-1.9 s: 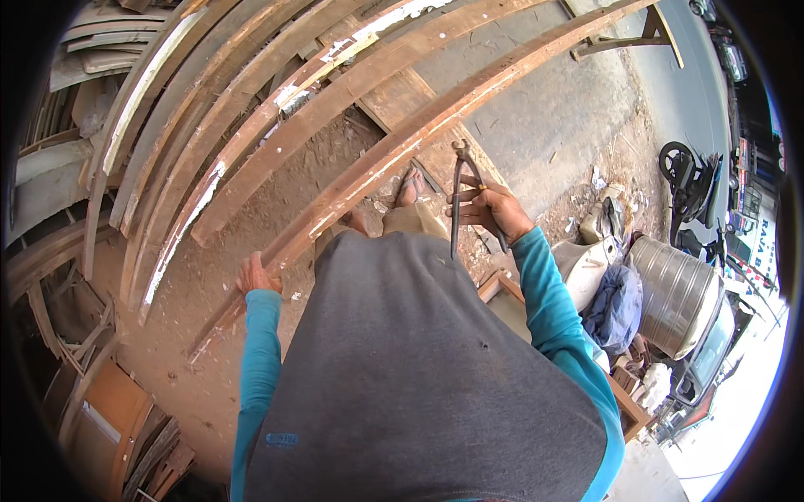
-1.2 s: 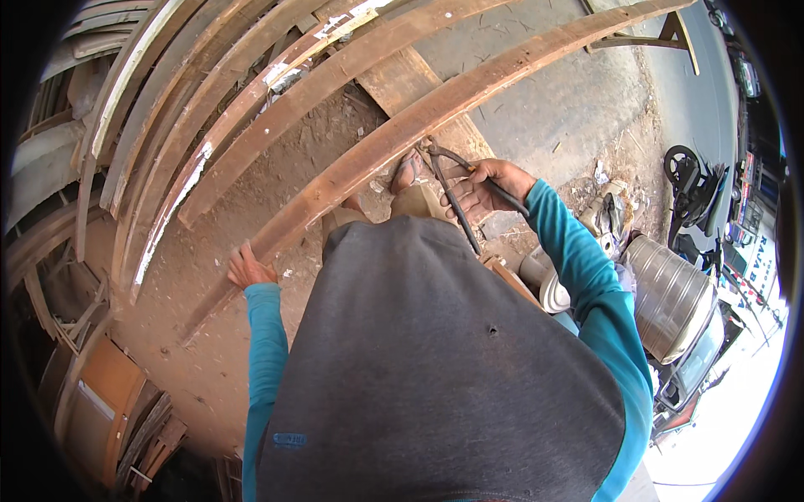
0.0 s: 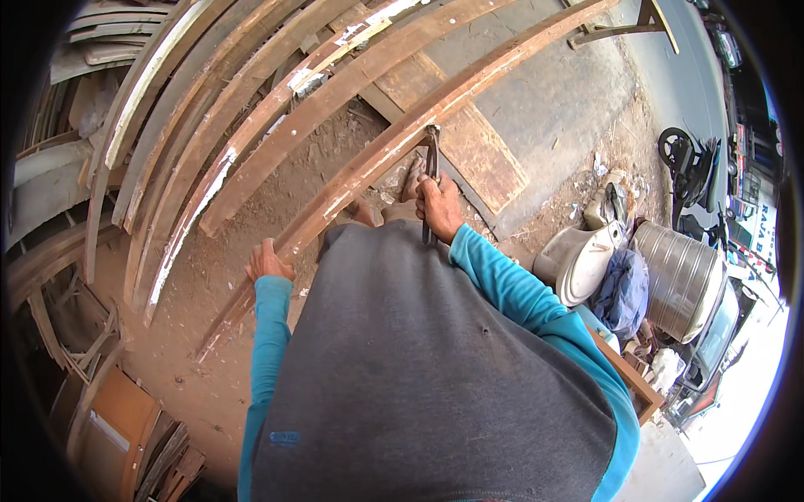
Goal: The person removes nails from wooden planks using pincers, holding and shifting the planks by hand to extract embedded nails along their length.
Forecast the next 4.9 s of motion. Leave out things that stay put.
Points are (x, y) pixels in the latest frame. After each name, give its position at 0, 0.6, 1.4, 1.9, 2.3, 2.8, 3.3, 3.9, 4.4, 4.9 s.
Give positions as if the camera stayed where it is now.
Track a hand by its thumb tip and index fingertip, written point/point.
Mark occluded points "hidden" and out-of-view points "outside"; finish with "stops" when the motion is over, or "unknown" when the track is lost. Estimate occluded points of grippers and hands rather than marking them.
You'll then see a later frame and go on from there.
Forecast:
dark metal pincers: (431, 166) (526, 135) (466, 163) (424, 165) (531, 129) (491, 128) (499, 128) (507, 131) (479, 137) (450, 134)
long wooden plank with white paint flecks: (408, 131) (418, 122) (413, 135) (410, 126) (434, 103) (455, 86) (457, 94) (453, 97) (457, 95) (451, 91)
left hand: (286, 265)/(270, 240) (284, 263)/(267, 242) (293, 271)/(271, 246) (286, 262)/(272, 237) (339, 207)/(315, 165) (364, 181)/(356, 143) (366, 189)/(359, 147) (368, 191)/(363, 148) (370, 189)/(367, 141) (366, 183)/(364, 139)
right hand: (424, 178)/(424, 184) (537, 155)/(525, 136) (476, 172)/(454, 171) (419, 185)/(419, 180) (532, 149)/(525, 132) (513, 143)/(489, 133) (523, 136)/(496, 132) (519, 140)/(496, 142) (472, 150)/(467, 159) (442, 150)/(435, 157)

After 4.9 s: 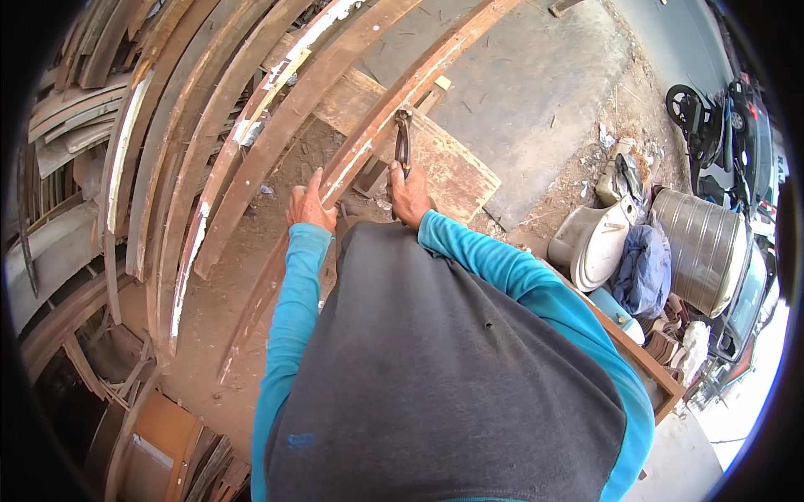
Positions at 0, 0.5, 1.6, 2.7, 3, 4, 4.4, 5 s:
dark metal pincers: (403, 147) (470, 116) (420, 125) (469, 113) (469, 111) (481, 106) (465, 115) (471, 105)
long wooden plank with white paint flecks: (400, 99) (414, 93) (414, 89) stops
right hand: (396, 165)/(392, 173) (490, 139)/(470, 120) (413, 144)/(412, 144) (496, 134)/(470, 124) (475, 123)/(462, 132) (498, 116)/(480, 112) (462, 131)/(463, 139) (478, 120)/(467, 113)

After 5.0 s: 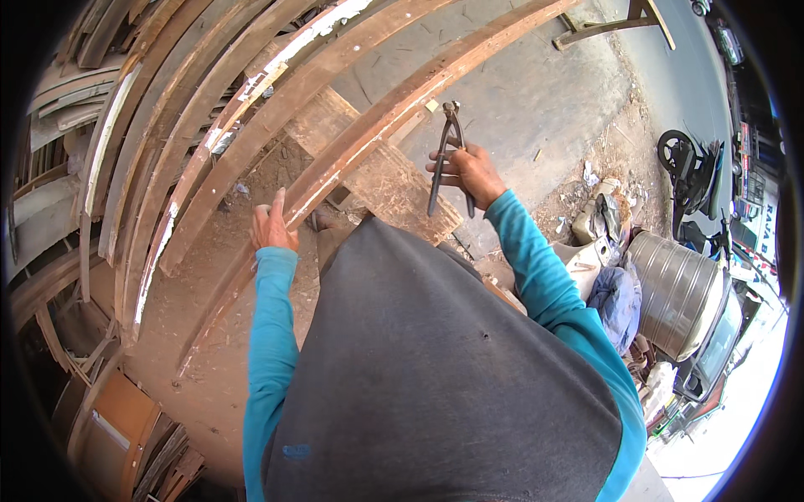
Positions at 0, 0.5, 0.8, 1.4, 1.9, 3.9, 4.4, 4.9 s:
dark metal pincers: (448, 138) (466, 137) (447, 139) (478, 140) (438, 194) (269, 356) stops
long wooden plank with white paint flecks: (392, 110) (397, 115) (395, 114) (330, 161) (329, 159) (271, 212) (277, 203) (277, 205)
left hand: (292, 233)/(283, 190) (298, 235)/(285, 191) (292, 235)/(279, 189) (310, 220)/(284, 190) (238, 287)/(210, 270) (197, 330)/(190, 307) (193, 325)/(194, 308) (193, 325)/(195, 309)
right hand: (452, 154)/(443, 145) (474, 140)/(460, 136) (442, 150)/(437, 159) (477, 136)/(472, 132) (440, 196)/(427, 193) (265, 357)/(263, 352) (267, 358)/(265, 353) (274, 360)/(271, 355)

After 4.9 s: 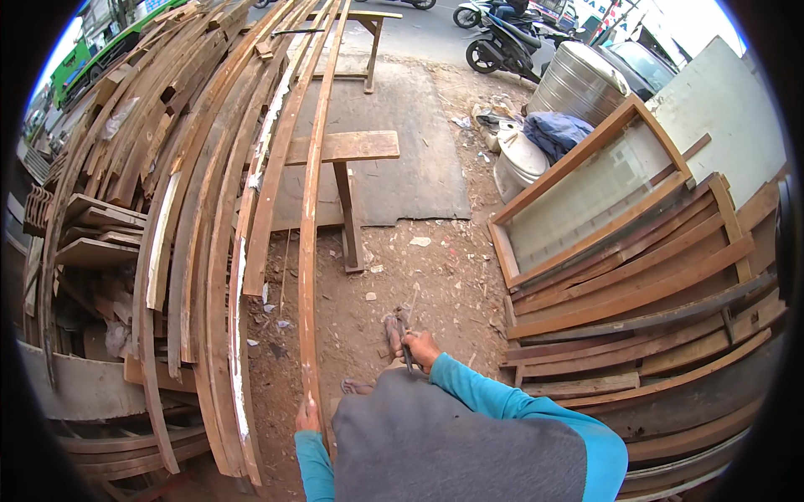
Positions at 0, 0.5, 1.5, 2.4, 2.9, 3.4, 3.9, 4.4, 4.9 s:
dark metal pincers: (403, 336) (397, 350) (388, 345) (384, 350) (372, 354) (359, 359) (352, 386) (358, 417) (347, 436)
long wooden plank with white paint flecks: (309, 207) (311, 210) (311, 208) (311, 215) (313, 219) (315, 264) (313, 298) (307, 322) (303, 327)
left hand: (313, 401)/(306, 396) (322, 410)/(309, 407) (325, 416)/(316, 414) (327, 431)/(314, 428) (329, 431)/(316, 428) (343, 431)/(322, 423) (344, 443)/(318, 434) (319, 443)/(319, 431) (348, 435)/(328, 421)
right hand: (405, 337)/(399, 341) (397, 353)/(392, 356) (386, 348)/(383, 349) (381, 351)/(378, 353) (370, 362)/(374, 366) (373, 372)/(366, 366) (372, 393)/(369, 390) (375, 424)/(371, 420) (358, 440)/(355, 434)

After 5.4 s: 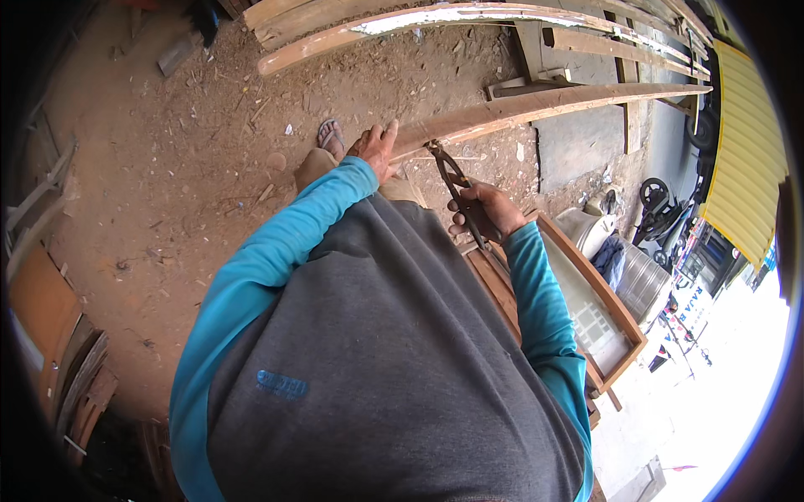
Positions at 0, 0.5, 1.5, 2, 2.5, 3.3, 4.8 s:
dark metal pincers: (454, 182) (419, 171) (454, 179) (449, 175) (444, 177) (458, 165) (469, 162)
long wooden plank with white paint flecks: (540, 105) (548, 100) (544, 98) (537, 98) (531, 99) (529, 98) (523, 100)
left hand: (392, 169)/(392, 122) (384, 164)/(381, 134) (385, 116)/(394, 117) (391, 124)/(371, 126) (396, 145)/(372, 135) (397, 148)/(362, 136) (407, 145)/(367, 135)
right hand: (465, 192)/(446, 186) (410, 195)/(405, 185) (461, 203)/(449, 195) (459, 192)/(447, 183) (461, 190)/(441, 186) (466, 176)/(453, 183) (480, 169)/(481, 178)

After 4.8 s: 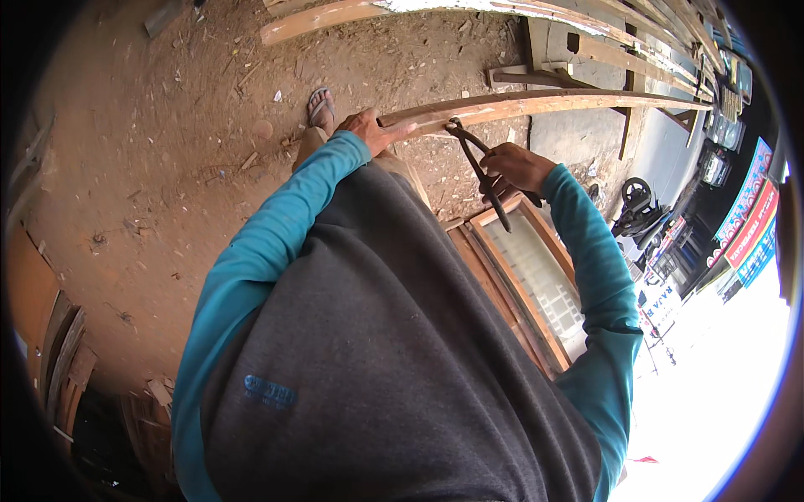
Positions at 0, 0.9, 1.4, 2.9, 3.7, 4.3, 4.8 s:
dark metal pincers: (477, 158) (438, 157) (404, 159) (462, 155) (406, 146) (415, 162) (449, 175)
left hand: (413, 131)/(368, 114) (415, 121)/(374, 115) (344, 80)/(386, 102) (404, 147)/(376, 116) (396, 146)/(373, 116) (398, 116)/(395, 124) (380, 107)/(383, 108)
right hand: (488, 167)/(487, 175) (418, 182)/(417, 177) (419, 201)/(420, 177) (473, 168)/(458, 160) (402, 174)/(408, 161) (427, 193)/(427, 181) (456, 194)/(442, 184)

